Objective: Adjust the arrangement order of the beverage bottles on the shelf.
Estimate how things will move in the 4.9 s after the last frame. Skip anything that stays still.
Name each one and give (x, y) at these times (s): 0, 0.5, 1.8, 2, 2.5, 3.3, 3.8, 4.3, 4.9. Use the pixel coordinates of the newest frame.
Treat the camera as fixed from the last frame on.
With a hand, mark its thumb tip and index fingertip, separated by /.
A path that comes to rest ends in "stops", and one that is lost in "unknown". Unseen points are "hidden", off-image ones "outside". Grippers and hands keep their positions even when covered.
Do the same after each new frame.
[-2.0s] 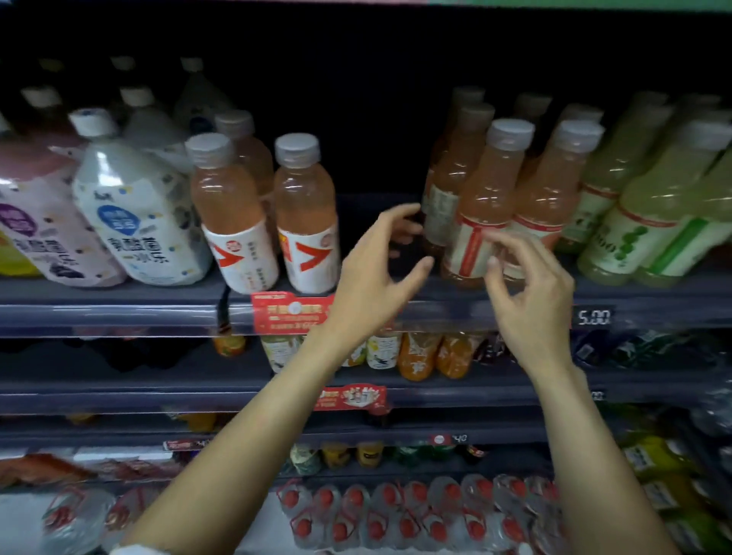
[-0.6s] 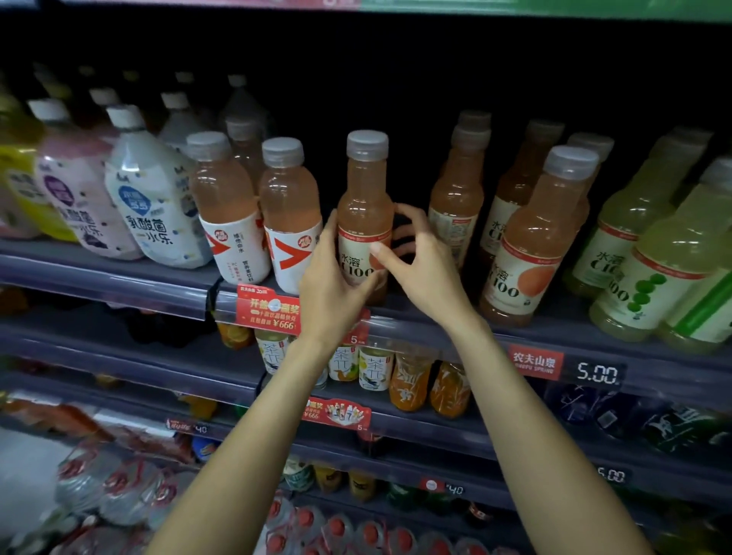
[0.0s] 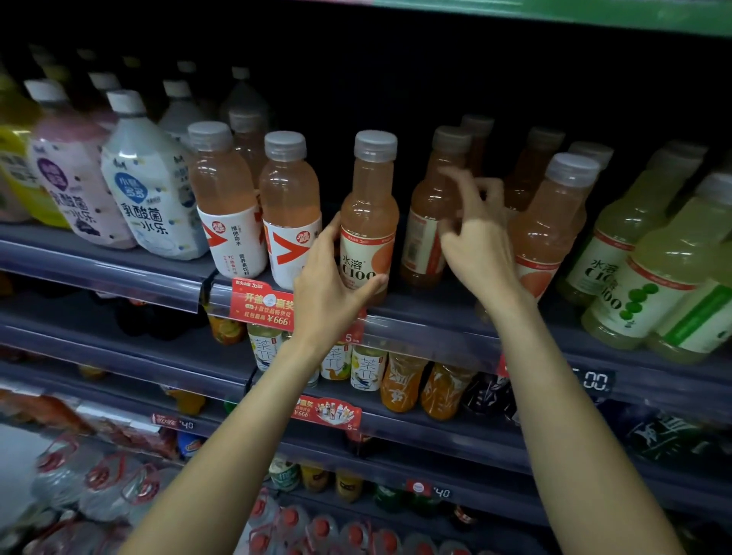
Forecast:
orange C100 drink bottle: (432, 212) (414, 209) (389, 189) stops
orange C100 drink bottle: (475, 155) (475, 155) (475, 155) (475, 155) (465, 177) (449, 207) (441, 206) (460, 177) (460, 177)
orange C100 drink bottle: (543, 235) (543, 235) (543, 235) (543, 235) (543, 235) (543, 235) (543, 235) (543, 235) (470, 242)
right hand: (446, 226)/(439, 170) (405, 190)/(432, 163) (378, 169)/(389, 156) (379, 171)/(391, 157) (435, 207)/(456, 175) (415, 221)/(472, 186) (420, 226)/(463, 181) (475, 272)/(504, 238) (436, 277)/(491, 244)

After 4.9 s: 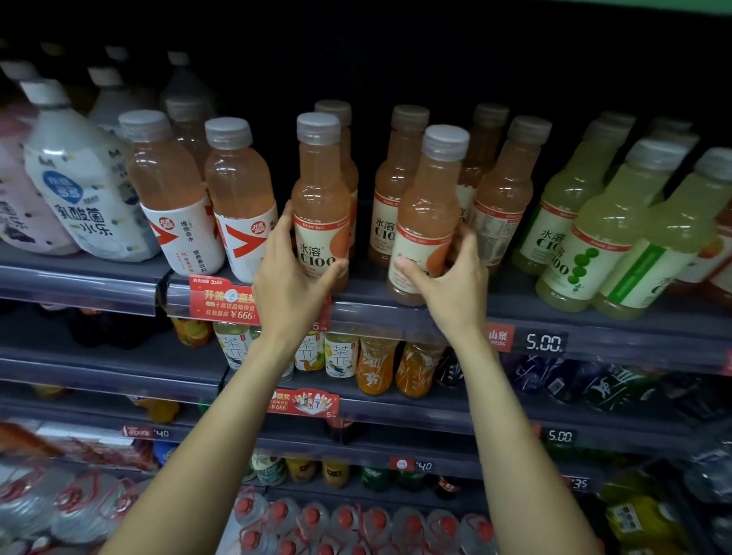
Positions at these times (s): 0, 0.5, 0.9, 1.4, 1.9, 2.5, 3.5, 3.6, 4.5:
orange C100 drink bottle: (427, 221) (397, 215) (394, 214) (394, 214) (395, 208) (395, 212) stops
orange C100 drink bottle: (503, 200) (503, 200) (503, 200) (503, 200) (501, 202) (475, 215) (481, 217) (478, 219) (475, 219)
orange C100 drink bottle: (477, 166) (477, 166) (477, 166) (477, 166) (477, 166) (477, 166) (477, 166) (490, 166) (484, 183)
left hand: (345, 257)/(286, 205) (346, 256)/(287, 206) (344, 257)/(287, 206) (342, 263)/(288, 217) (418, 255)/(360, 196) (420, 258)/(368, 195) (495, 243)/(489, 162) (487, 245)/(475, 165) (489, 246)/(479, 163)
right hand: (396, 258)/(447, 222) (370, 254)/(418, 213) (436, 167)/(430, 154) (445, 188)/(443, 173) (482, 228)/(542, 174) (446, 247)/(490, 193) (523, 206)/(522, 172) (500, 200)/(494, 161) (486, 185)/(501, 156)

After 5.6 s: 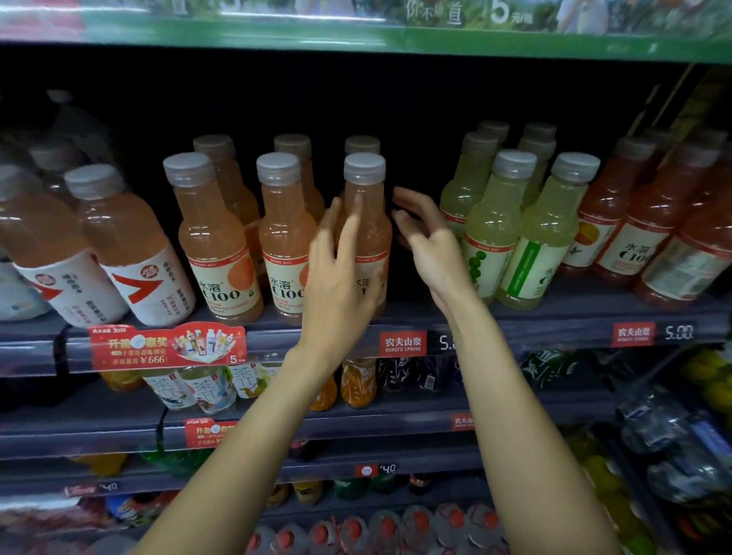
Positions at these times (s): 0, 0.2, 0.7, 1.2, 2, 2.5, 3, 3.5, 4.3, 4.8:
green C100 drink bottle: (493, 227) (493, 227) (489, 231) (453, 236) (443, 238) (434, 238) (435, 239) (436, 241) (432, 240) (439, 239)
green C100 drink bottle: (463, 195) (463, 195) (463, 195) (463, 195) (463, 195) (463, 195) (452, 205) (436, 203) (428, 195) (442, 198)
green C100 drink bottle: (546, 232) (546, 232) (548, 230) (565, 233) stops
left hand: (374, 265)/(351, 198) (395, 265)/(385, 223) (521, 265)/(469, 211) (480, 265)/(430, 214) (457, 289)/(413, 232) (454, 279)/(402, 218) (452, 281)/(402, 217) (453, 280)/(402, 218) (447, 277)/(397, 217) (444, 276)/(418, 233)
right hand: (397, 218)/(393, 195) (456, 250)/(450, 228) (518, 275)/(572, 234) (527, 277)/(526, 255) (439, 259)/(454, 212) (488, 233)/(474, 198) (457, 212)/(442, 178) (440, 197)/(445, 172) (431, 197)/(430, 175) (578, 243)/(585, 224)

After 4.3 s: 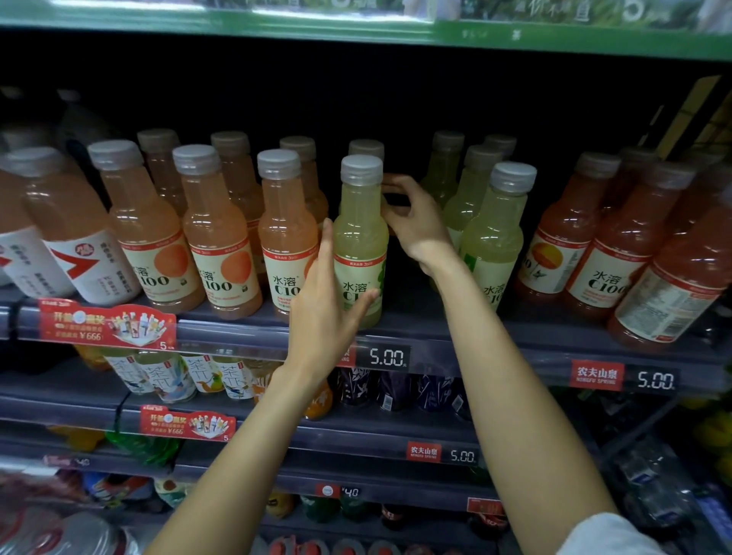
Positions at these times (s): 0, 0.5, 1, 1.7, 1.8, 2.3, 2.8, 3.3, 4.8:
green C100 drink bottle: (491, 243) (491, 243) (461, 248) (436, 248) (436, 246) (438, 248) (439, 248) (436, 248) (460, 240)
green C100 drink bottle: (465, 212) (465, 212) (465, 212) (465, 212) (465, 212) (471, 220) (454, 218) (429, 207) (470, 176)
green C100 drink bottle: (498, 151) (498, 151) (498, 151) (498, 151) (498, 151) (498, 151) (498, 151) (498, 151) (468, 282)
left hand: (377, 286)/(321, 217) (371, 283)/(336, 234) (459, 307)/(423, 232) (446, 304)/(400, 234) (447, 306)/(401, 235) (446, 307)/(405, 234) (444, 305)/(401, 234) (441, 306)/(394, 236) (501, 290)/(461, 252)
right hand: (373, 203)/(379, 181) (513, 260)/(520, 239) (454, 276)/(478, 246) (448, 280)/(466, 245) (495, 261)/(511, 230) (452, 219)/(483, 198) (450, 209)/(456, 193) (441, 210)/(446, 201) (536, 280)/(519, 234)

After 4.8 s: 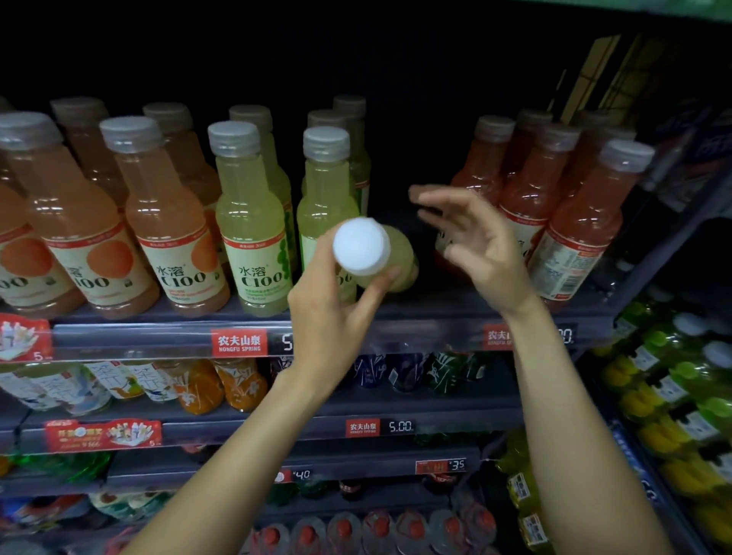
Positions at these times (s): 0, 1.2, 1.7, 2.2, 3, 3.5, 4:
green C100 drink bottle: (355, 166) (395, 184) (396, 181) (384, 178) (384, 178) (384, 178) (391, 172)
green C100 drink bottle: (383, 256) (386, 253) (388, 245) (412, 227) (403, 227) stops
left hand: (394, 263)/(355, 225) (400, 245)/(338, 203) (401, 232)/(344, 190) (436, 190)/(391, 131) (347, 216)/(314, 168) (382, 228)/(365, 187) (398, 250)/(371, 183)
right hand: (435, 250)/(412, 203) (384, 159)/(407, 158) (378, 160)/(405, 156) (426, 269)/(425, 203) (386, 269)/(428, 213) (395, 261)/(424, 209) (397, 170)/(408, 143)

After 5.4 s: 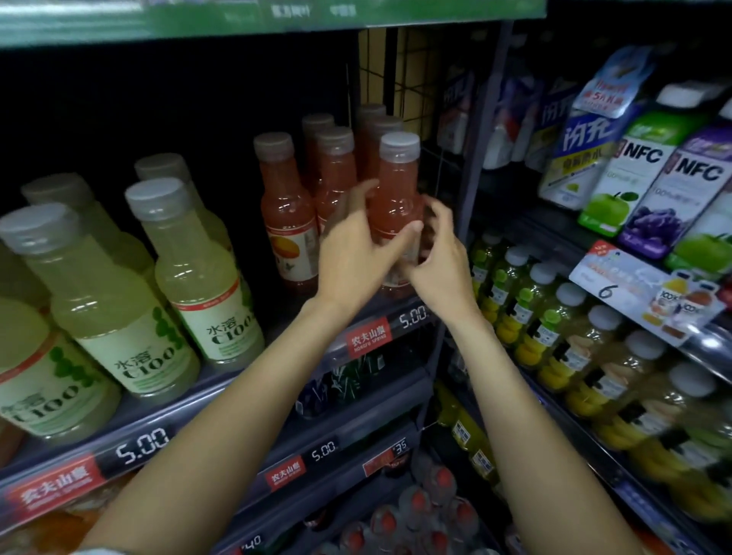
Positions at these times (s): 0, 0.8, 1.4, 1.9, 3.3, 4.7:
red C100 drink bottle: (396, 212) (426, 207) (435, 205) stops
red C100 drink bottle: (379, 160) (379, 160) (379, 160) (387, 185) (391, 192) (403, 183)
left hand: (420, 219)/(377, 174) (453, 228)/(407, 161) (444, 221)/(416, 167) (394, 235)/(363, 176) (403, 216)/(368, 182) (398, 215)/(383, 190)
right hand: (386, 254)/(424, 195) (463, 225)/(451, 197) (445, 208)/(466, 179) (417, 203)/(460, 182) (418, 201)/(459, 182) (421, 210)/(459, 182)

